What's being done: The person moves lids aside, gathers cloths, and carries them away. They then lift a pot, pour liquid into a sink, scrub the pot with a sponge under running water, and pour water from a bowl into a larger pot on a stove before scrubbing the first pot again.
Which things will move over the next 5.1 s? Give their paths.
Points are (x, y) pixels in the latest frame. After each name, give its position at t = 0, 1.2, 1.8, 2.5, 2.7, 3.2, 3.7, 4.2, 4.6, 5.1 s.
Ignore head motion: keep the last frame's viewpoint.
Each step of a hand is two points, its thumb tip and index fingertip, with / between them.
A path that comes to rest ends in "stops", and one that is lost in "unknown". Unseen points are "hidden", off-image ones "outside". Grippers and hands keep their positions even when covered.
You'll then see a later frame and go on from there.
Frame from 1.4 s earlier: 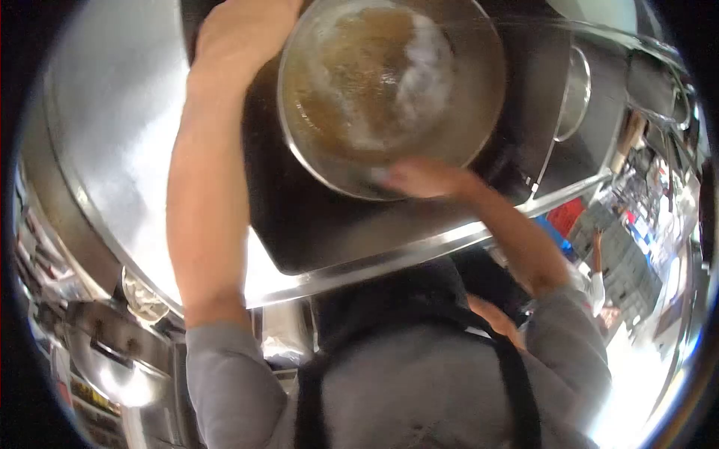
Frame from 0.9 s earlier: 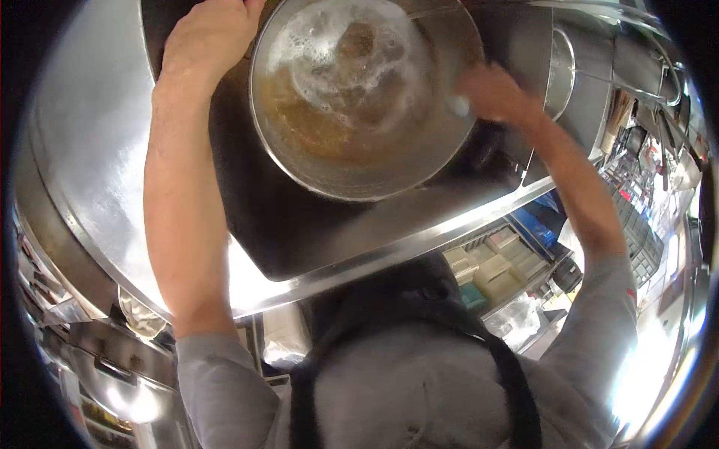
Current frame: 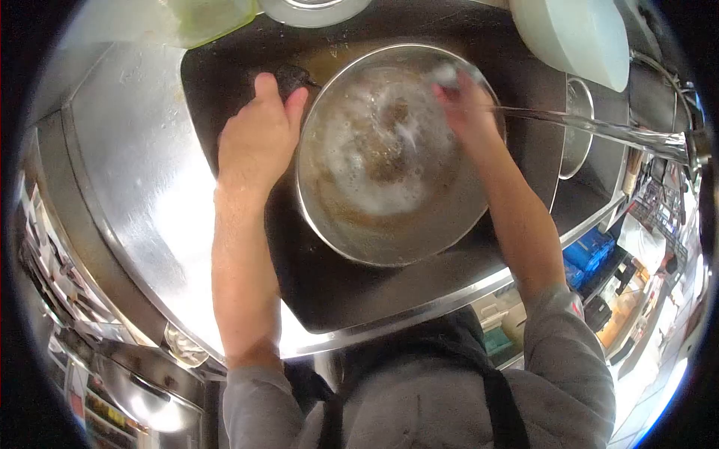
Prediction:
large metal pan with black handle: (400, 155) (401, 154) (403, 154) (420, 159) stops
blue-grey sponge: (447, 76) (401, 87) (426, 189) (399, 214) stops
left hand: (299, 93)/(267, 98) (298, 91)/(268, 91) (295, 94)/(264, 87) (542, 15)/(578, 53) (588, 67)/(587, 81) (559, 95)/(541, 79) (539, 127)/(519, 75) (596, 245)/(586, 211) (575, 136)/(540, 112) (532, 116)/(519, 95)
right hand: (449, 74)/(441, 74) (415, 102)/(407, 85) (433, 198)/(436, 187) (598, 36)/(548, 22) (582, 61)/(531, 31) (558, 287)/(559, 238) (549, 316)/(544, 308) (578, 298)/(575, 289) (626, 238)/(619, 227) (598, 156)/(587, 156)

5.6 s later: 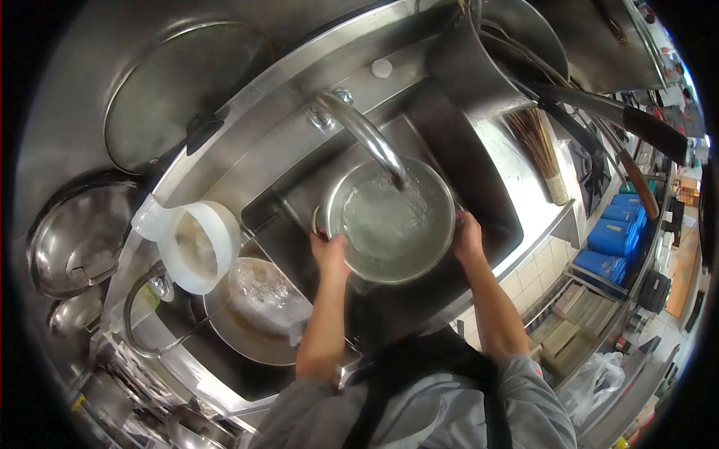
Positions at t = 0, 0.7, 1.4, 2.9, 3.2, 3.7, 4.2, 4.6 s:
two-handled steel pot: (390, 220) (487, 299) (637, 335) hidden hidden hidden hidden hidden
left hand: (343, 237)/(328, 222) (376, 340)/(368, 298) (629, 327)/(635, 311) unknown
right hand: (461, 212)/(456, 214) (554, 280)/(558, 283) (640, 352)/(644, 346) unknown

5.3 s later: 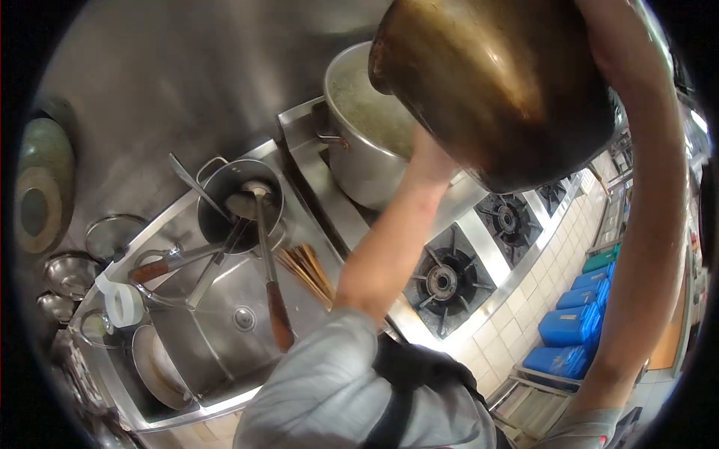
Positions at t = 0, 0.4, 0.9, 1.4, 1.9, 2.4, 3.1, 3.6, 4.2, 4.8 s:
two-handled steel pot: (494, 79) (589, 217) (465, 347) (290, 398) (214, 345) (239, 321) stops
left hand: (452, 89)/(464, 81) (498, 172)/(514, 156) (379, 390)/(386, 375) (219, 415)/(220, 404) (189, 372)/(178, 360) (224, 344)/(216, 345) outside outside outside outside
right hand: outside (683, 288)/(687, 253) (546, 349)/(542, 331) (375, 413)/(368, 396) (262, 351)/(258, 329) (322, 365)/(326, 349) (327, 378)/(321, 366) (329, 396)/(321, 388) outside/(228, 446) (170, 403)/(170, 402)

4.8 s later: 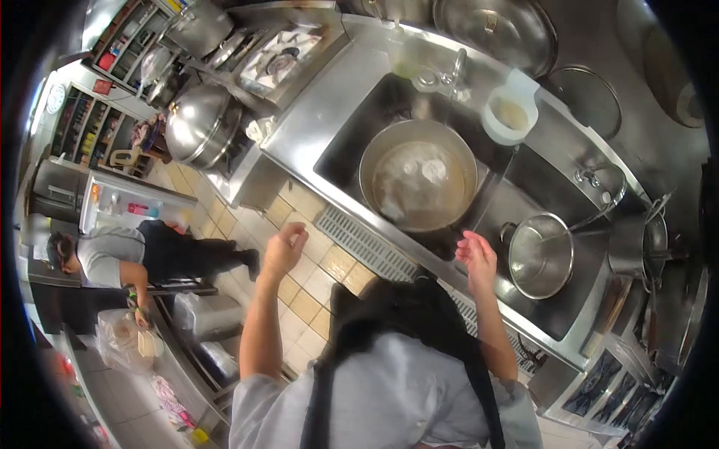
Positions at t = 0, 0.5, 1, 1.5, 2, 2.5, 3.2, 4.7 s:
blue-grey sponge: (392, 209) (392, 209) (392, 209) (390, 209) (361, 182) (360, 185) (391, 161) (449, 130)
left hand: (304, 235)/(302, 227) (335, 161)/(336, 154) (400, 112)/(408, 98) (413, 108)/(409, 103) (412, 106)/(407, 103) (412, 107)/(408, 102) (414, 110)/(409, 104) (410, 99)/(404, 104)
right hand: (472, 240)/(465, 234) (443, 152)/(440, 150) (436, 101)/(438, 102) (390, 209)/(396, 203) (364, 179)/(371, 181) (364, 188)/(368, 186) (388, 162)/(390, 160) (450, 129)/(448, 133)

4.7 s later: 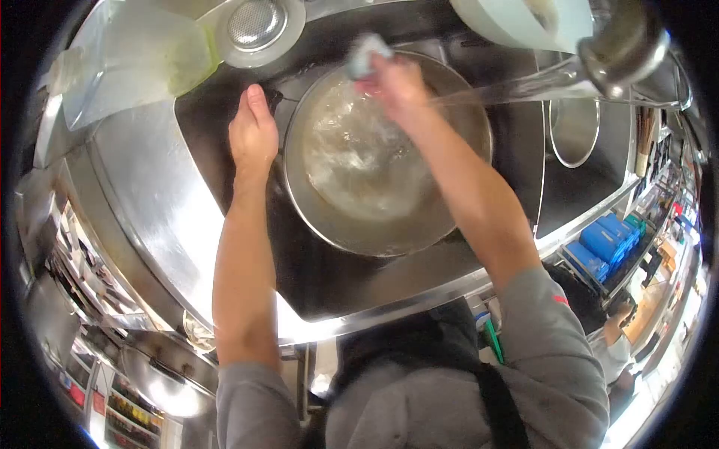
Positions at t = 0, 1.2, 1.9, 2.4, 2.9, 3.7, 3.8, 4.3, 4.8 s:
large metal pan with black handle: (386, 154) (370, 166) (363, 173) (350, 170) (347, 181) (351, 185) (361, 178) (350, 175) (372, 162)
blue-grey sponge: (367, 56) (415, 60) (444, 217) (353, 135) (319, 176) (378, 253) (414, 243) (428, 118) (359, 219)
right hand: (372, 57)/(368, 59) (431, 62)/(435, 45) (448, 221)/(449, 207) (355, 137)/(365, 124) (319, 186)/(320, 165) (377, 260)/(374, 245) (419, 248)/(414, 235) (443, 132)/(438, 122) (361, 222)/(358, 211)

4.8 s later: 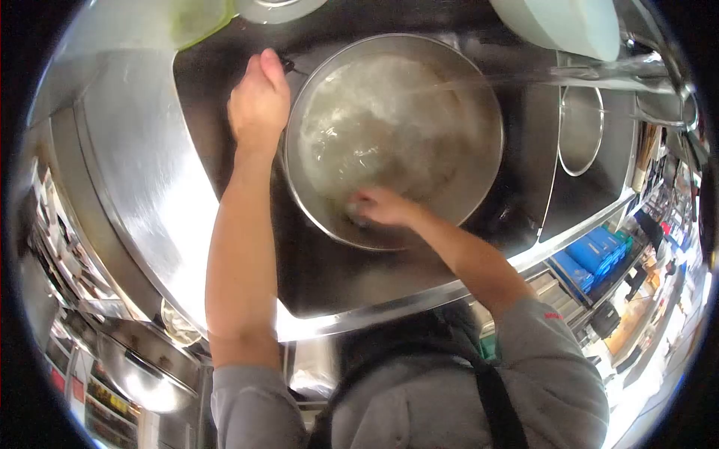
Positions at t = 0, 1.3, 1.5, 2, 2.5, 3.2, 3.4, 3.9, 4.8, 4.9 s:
large metal pan with black handle: (394, 141) (379, 158) (374, 156) (378, 155) (383, 151) (386, 144) (392, 141) (407, 143) stops
blue-grey sponge: (357, 210) (464, 98) (467, 149) (491, 148) (435, 212) (352, 197) (329, 95) (488, 109) (454, 110) (435, 110)
right hand: (360, 213)/(356, 202) (473, 120)/(474, 116) (471, 148)/(470, 142) (498, 148)/(497, 139) (448, 215)/(443, 209) (352, 200)/(348, 191) (327, 94)/(331, 84) (500, 107)/(496, 99) (442, 118)/(462, 99) (432, 122)/(450, 99)

